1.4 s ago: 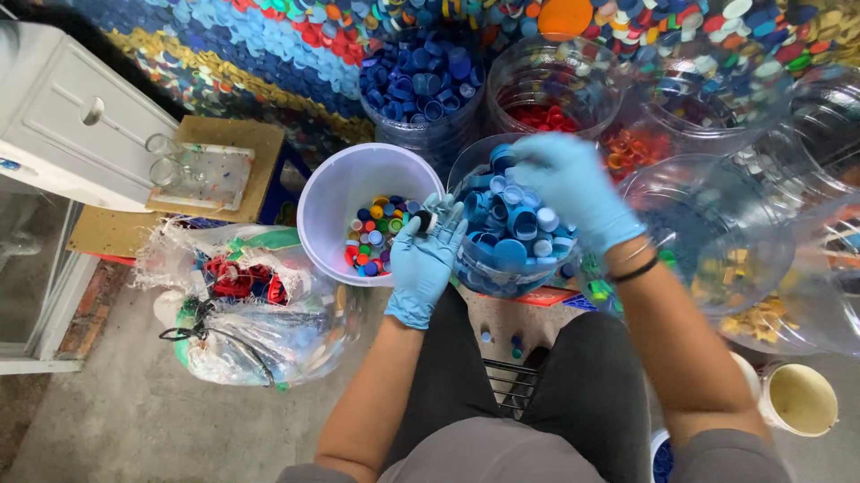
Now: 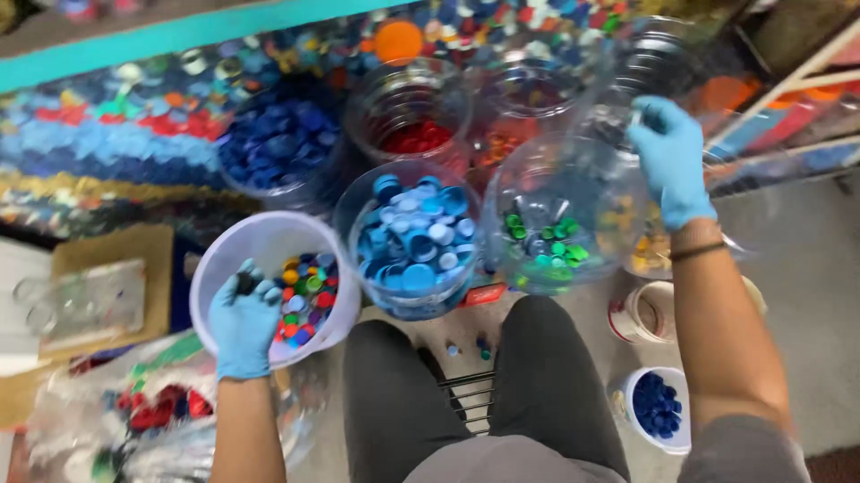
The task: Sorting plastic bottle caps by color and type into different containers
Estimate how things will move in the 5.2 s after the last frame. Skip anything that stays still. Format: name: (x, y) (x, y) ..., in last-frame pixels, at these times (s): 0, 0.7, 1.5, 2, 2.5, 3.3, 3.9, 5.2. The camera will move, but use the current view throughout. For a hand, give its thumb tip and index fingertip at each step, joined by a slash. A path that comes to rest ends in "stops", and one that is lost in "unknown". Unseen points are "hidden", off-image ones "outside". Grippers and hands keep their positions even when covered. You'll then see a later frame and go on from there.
dark blue bottle cap: hidden hidden hidden hidden hidden (272, 288) (285, 226) hidden
left hand: (238, 274)/(245, 273) (263, 257)/(285, 262) (342, 307)/(341, 259) (343, 310)/(351, 295) (330, 315)/(342, 306) (222, 276)/(241, 262) (229, 291)/(239, 275) (236, 288)/(247, 266)
right hand: (634, 131)/(635, 102) (648, 78)/(647, 60) (424, 320)/(406, 310) (417, 333)/(399, 324) (386, 331)/(368, 326) (274, 300)/(264, 265) (274, 238)/(273, 213) (235, 178)/(209, 182)

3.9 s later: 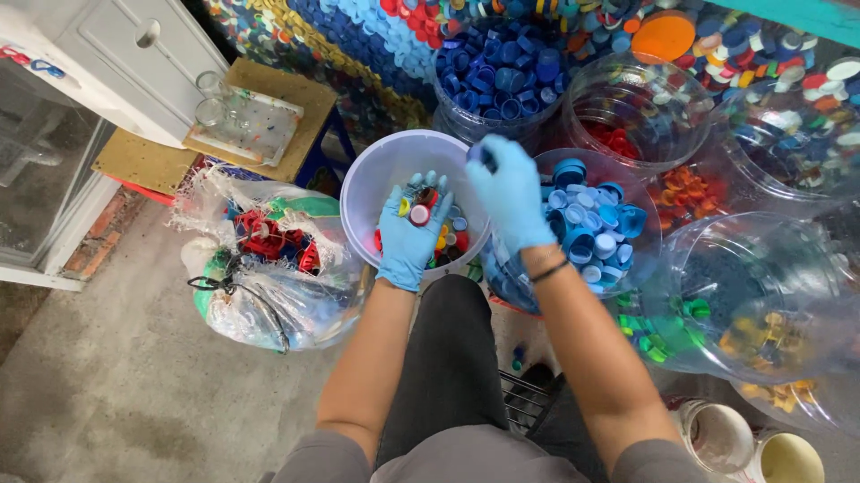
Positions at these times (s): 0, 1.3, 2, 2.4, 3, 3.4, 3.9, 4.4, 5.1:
small yellow bottle cap: (403, 207) (408, 205) (418, 213) (395, 211) (413, 211) (424, 212) (449, 207) (459, 216) (491, 222)
red cap with white top: (419, 215) (425, 213) (436, 222) (414, 219) (433, 219) (441, 219) (468, 218) (473, 226) (525, 222)
red bottle cap: (430, 197) (433, 195) (445, 208) (421, 203) (445, 200) (624, 125) hidden hidden hidden
small black bottle cap: hidden hidden hidden (462, 210) hidden hidden hidden hidden (548, 232)
left hand: (399, 185)/(416, 177) (406, 186)/(424, 172) (412, 190)/(434, 177) (386, 190)/(408, 175) (406, 191)/(428, 175) (416, 191)/(439, 178) (443, 183)/(470, 169) (453, 183)/(481, 179) (517, 206)/(525, 208)
right hand: (469, 162)/(481, 140) (488, 91)/(460, 81) (454, 207)/(456, 197) (449, 219)/(439, 193) (452, 211)/(454, 206) (629, 125)/(630, 124) (506, 204)/(502, 180) (477, 239)/(469, 206) (521, 234)/(528, 202)

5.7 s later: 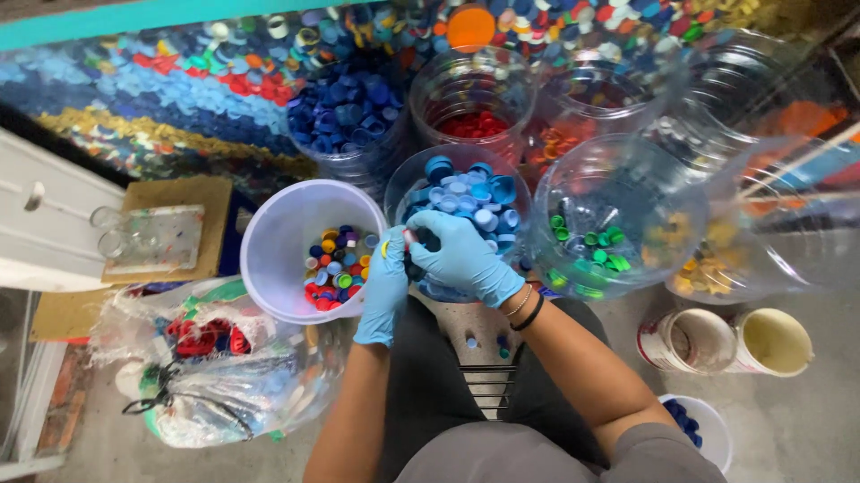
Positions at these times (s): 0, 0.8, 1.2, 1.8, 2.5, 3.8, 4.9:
small yellow bottle cap: (384, 248) (406, 250) (404, 246) (418, 244) (479, 242) (478, 268) (790, 203)
red cap with white top: (410, 237) (421, 236) (427, 235) (447, 237) (511, 241) (480, 111) hidden
left hand: (399, 227)/(405, 226) (422, 237)/(427, 232) (418, 228)/(425, 220) (437, 231)/(447, 222) (506, 233)/(514, 226) (457, 248)/(491, 274) (437, 273)/(470, 272)
right hand: (404, 242)/(402, 220) (425, 246)/(417, 223) (443, 231)/(436, 212) (720, 107)/(717, 98) (576, 230)/(575, 203) (496, 102)/(509, 64) (784, 210)/(814, 180)

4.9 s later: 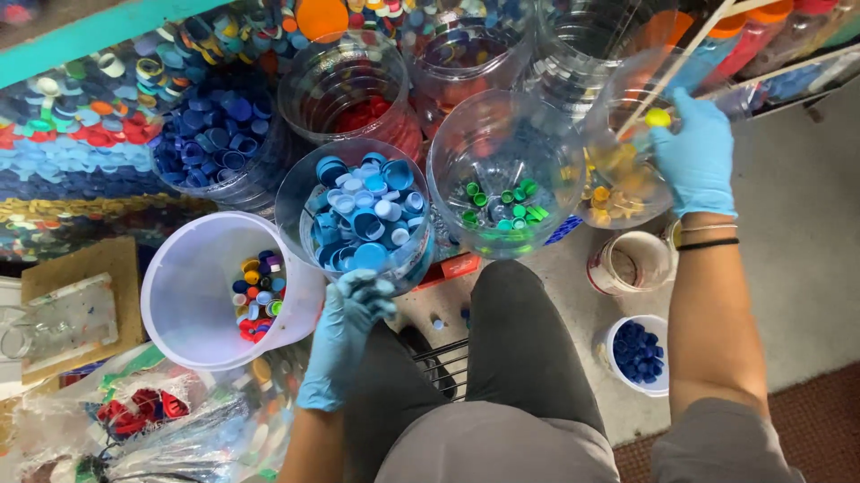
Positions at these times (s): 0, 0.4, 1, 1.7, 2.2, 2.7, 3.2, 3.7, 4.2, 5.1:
left hand: (331, 284)/(371, 271) (251, 306)/(266, 296) (135, 302)/(114, 301) (155, 313)/(149, 296) (144, 312)/(149, 291) (148, 308)/(151, 288) (151, 304)/(152, 284) (147, 297)/(148, 282) (157, 261)/(181, 252) (162, 266)/(185, 252)
right hand: (655, 127)/(671, 92) (606, 145)/(609, 123) (319, 279)/(303, 274) (242, 315)/(237, 295) (232, 279)/(235, 267) (247, 298)/(261, 296) (238, 321)/(234, 320) (179, 282)/(181, 274) (197, 288)/(186, 256) (212, 258)/(214, 241)

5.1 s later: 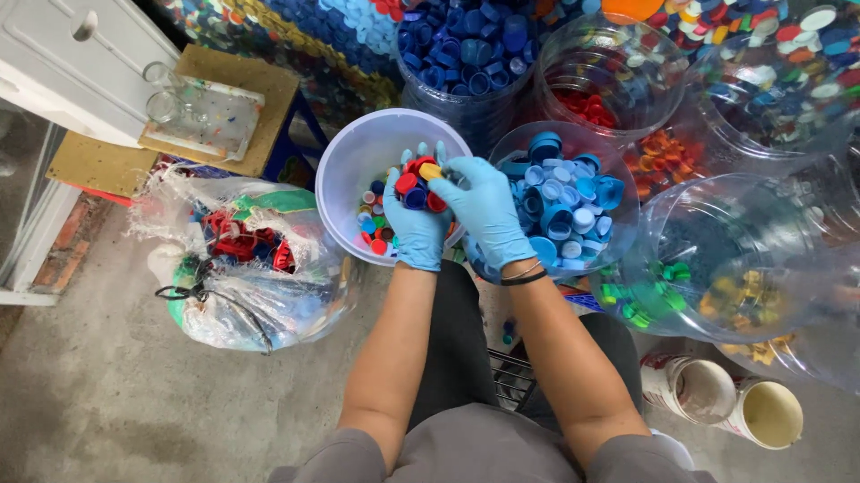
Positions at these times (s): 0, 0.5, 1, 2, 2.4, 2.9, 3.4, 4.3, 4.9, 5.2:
golden yellow bottle cap: (430, 170) (482, 156) outside hidden hidden hidden hidden hidden hidden hidden
red bottle cap: (437, 201) (462, 197) (545, 215) (603, 203) hidden hidden hidden hidden hidden hidden
red bottle cap: (406, 184) (432, 181) (516, 190) (518, 204) (496, 205) (464, 217) (461, 214) (472, 223) (472, 236) (474, 230)
navy blue bottle cap: (417, 199) (443, 197) (520, 210) (527, 225) (505, 227) (479, 238) (484, 236) (495, 247) (496, 263) (494, 259)
light blue bottle cap: hidden hidden (547, 189) (548, 203) (526, 202) hidden hidden (548, 174) hidden hidden
large red plastic cap: (419, 166) (448, 162) (542, 175) (543, 191) (521, 190) (482, 202) (478, 200) (489, 209) stops
left hand: (384, 156)/(408, 156) (420, 162)/(439, 156) (516, 171)/(529, 154) (514, 178)/(534, 173) (488, 180)/(510, 174) (450, 190)/(472, 194) (448, 185)/(472, 188) (464, 191)/(480, 200) (465, 203)/(494, 200) (464, 198)/(490, 200)
right hand: (430, 178)/(440, 163) (467, 166)/(488, 149) outside (596, 212)/(599, 202) (613, 118)/(621, 99) (511, 220)/(490, 196) (495, 218)/(489, 186) (551, 193)/(544, 175) (520, 249)/(483, 223) (510, 250)/(481, 214)

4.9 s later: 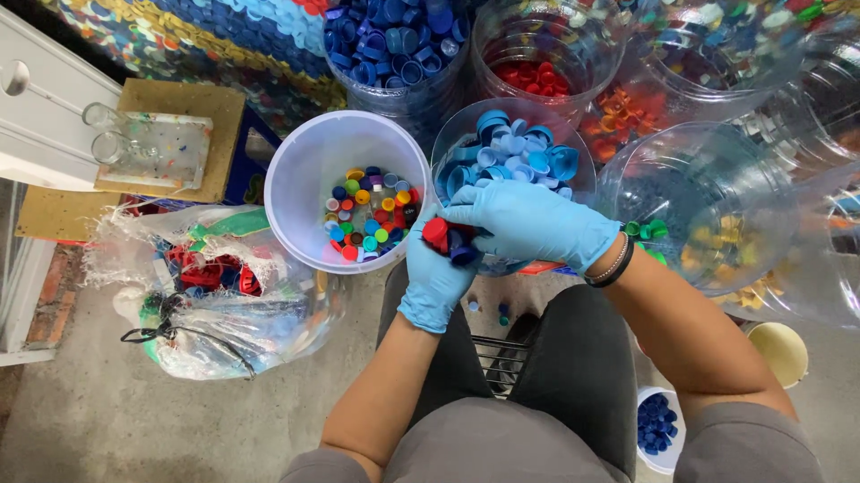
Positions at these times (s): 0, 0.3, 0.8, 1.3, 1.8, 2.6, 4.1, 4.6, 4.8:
red bottle cap: (434, 231) (432, 225) (484, 172) hidden hidden hidden hidden hidden hidden
navy blue bottle cap: (462, 254) (457, 250) (455, 222) (418, 195) (389, 184) (395, 109) hidden hidden hidden
large red plastic cap: (436, 204) (435, 204) (435, 205) (400, 168) (367, 175) (357, 187) (345, 200) (361, 193) (372, 201)
dark brown bottle cap: hidden hidden hidden hidden hidden (369, 201) (359, 214) (374, 213) (381, 216)
left hand: (420, 198)/(451, 190) (416, 194)/(444, 191) (424, 171)/(444, 168) (392, 152)/(410, 145) (351, 151)/(366, 150) (338, 174)/(350, 169) (325, 187)/(340, 176) (333, 179)/(354, 175) (329, 177)/(353, 179)
right hand: (473, 240)/(433, 218) (465, 242)/(432, 208) (490, 170)/(471, 146) (494, 99)/(491, 70) (376, 194)/(371, 155) (391, 129)/(387, 95) outside (374, 166)/(351, 148) (387, 210)/(349, 189)

